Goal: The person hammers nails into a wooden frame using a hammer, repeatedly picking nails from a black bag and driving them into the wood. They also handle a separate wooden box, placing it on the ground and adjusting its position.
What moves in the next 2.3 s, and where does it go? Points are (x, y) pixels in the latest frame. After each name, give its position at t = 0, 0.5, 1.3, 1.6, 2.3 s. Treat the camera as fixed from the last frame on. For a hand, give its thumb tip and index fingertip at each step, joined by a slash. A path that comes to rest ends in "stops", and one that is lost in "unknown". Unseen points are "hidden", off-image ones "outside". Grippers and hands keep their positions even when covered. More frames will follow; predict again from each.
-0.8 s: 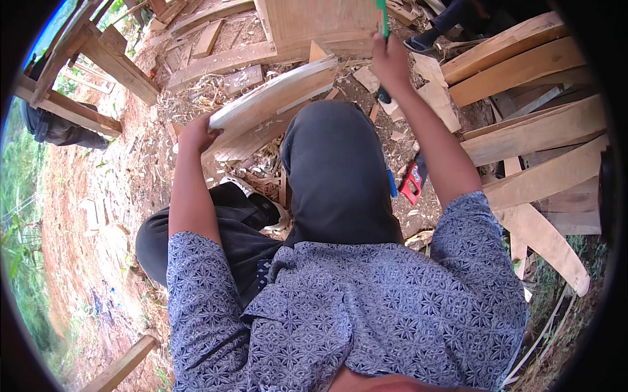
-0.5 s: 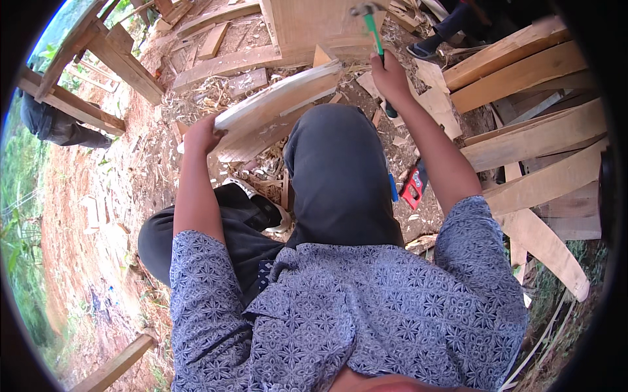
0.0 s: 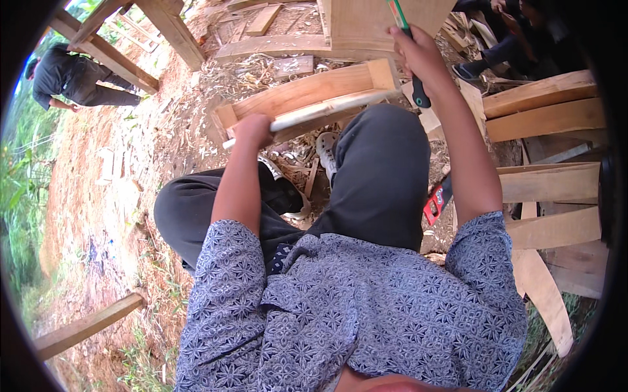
green-handled claw hammer: (406, 34) (345, 29) (352, 36) (351, 35) (337, 46)
left hand: (277, 135)/(274, 122) (282, 138)/(298, 111) (231, 99)/(216, 106) (235, 109)/(230, 120) (223, 90)/(214, 102)
right hand: (391, 30)/(385, 36) (329, 31)/(328, 37) (342, 42)/(340, 48) (337, 40)/(336, 46) (334, 57)/(343, 65)

